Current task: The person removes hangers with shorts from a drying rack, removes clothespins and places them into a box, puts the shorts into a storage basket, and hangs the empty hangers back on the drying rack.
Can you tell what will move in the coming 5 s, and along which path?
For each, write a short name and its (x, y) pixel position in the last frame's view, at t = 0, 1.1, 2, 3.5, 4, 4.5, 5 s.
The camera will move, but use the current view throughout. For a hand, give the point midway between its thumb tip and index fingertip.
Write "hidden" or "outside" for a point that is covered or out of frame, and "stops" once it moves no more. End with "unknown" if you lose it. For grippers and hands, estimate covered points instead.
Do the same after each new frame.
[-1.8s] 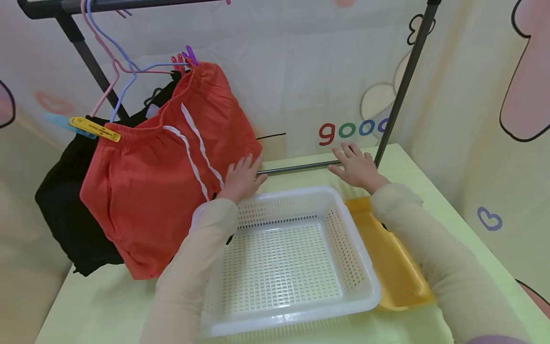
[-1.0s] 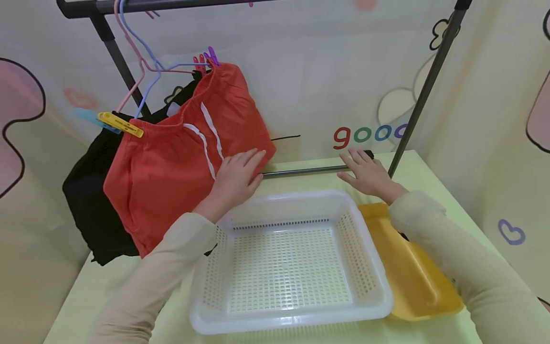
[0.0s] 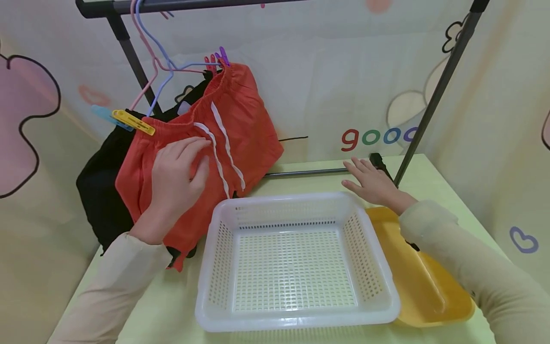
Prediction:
red shorts with white drawstring: (205, 162) (205, 162) (205, 162) (199, 164) (198, 165) (196, 160) (193, 157)
blue hanger: (172, 68) (172, 68) (172, 68) (177, 67) (178, 67) (173, 56) (162, 52)
purple clothespin: (223, 56) (223, 56) (223, 56) (226, 58) (229, 58) (229, 46) (227, 35)
yellow clothespin: (134, 121) (134, 121) (134, 121) (144, 124) (142, 124) (139, 119) (122, 124)
left hand: (217, 151) (152, 112) (145, 93) (181, 101) (180, 103) (175, 94) (163, 94)

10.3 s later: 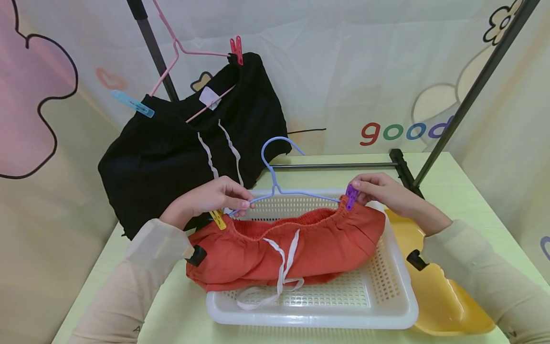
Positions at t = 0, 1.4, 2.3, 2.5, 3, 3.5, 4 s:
purple clothespin: (352, 196) (353, 198) (368, 195) (371, 195) (382, 196) (389, 199) (396, 206)
right hand: (349, 189) (353, 189) (368, 186) (371, 186) (378, 186) (385, 188) (389, 196)

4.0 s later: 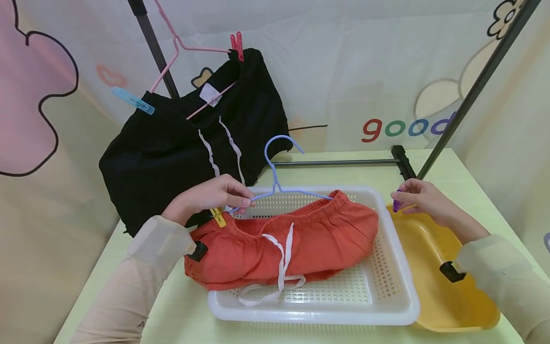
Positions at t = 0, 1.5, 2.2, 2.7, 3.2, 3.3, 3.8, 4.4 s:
purple clothespin: (398, 203) (403, 231) hidden hidden hidden hidden hidden hidden
right hand: (390, 193) (389, 219) (384, 228) unknown

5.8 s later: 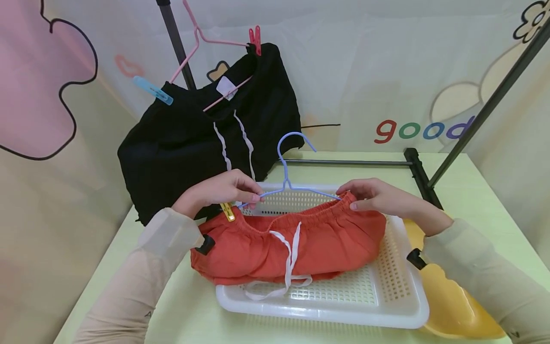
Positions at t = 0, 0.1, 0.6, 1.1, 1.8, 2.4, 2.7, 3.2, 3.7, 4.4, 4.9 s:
red shorts with white drawstring: (290, 247) (290, 247) (289, 247) (289, 246) (291, 245) (293, 245) (292, 245) (293, 245) (294, 244) (301, 240) (302, 240)
blue hanger: (287, 183) (287, 183) (288, 183) (289, 182) (294, 181) (296, 181) (295, 181) (297, 183) (300, 183) (308, 176) (309, 175)
yellow clothespin: (228, 211) (228, 211) (226, 207) (228, 206) (232, 203) (235, 204) (235, 202) (237, 204) (239, 203) (246, 199) (248, 197)
left hand: (267, 197) (266, 197) (250, 181) (228, 190) (222, 206) (231, 212) (234, 214) (237, 217) (240, 215) (247, 211) (249, 208)
right hand: (342, 200) (342, 201) (343, 202) (344, 201) (346, 202) (348, 201) (347, 201) (348, 203) (349, 203) (359, 196) (359, 181)

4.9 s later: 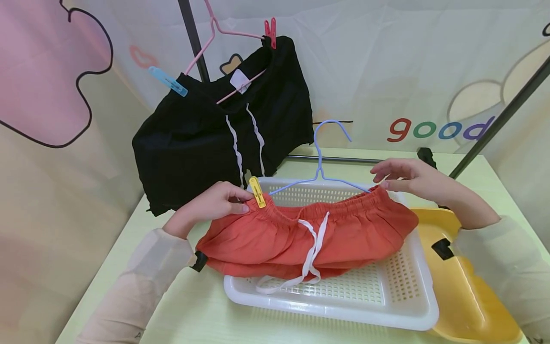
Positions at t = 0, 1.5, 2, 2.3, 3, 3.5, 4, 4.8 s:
blue hanger: (320, 172) (318, 168) (319, 151) (320, 154) (321, 163) (321, 169) stops
right hand: (371, 180) (298, 174) (275, 176) (266, 177) (258, 182) (257, 182) (256, 183) (259, 178)

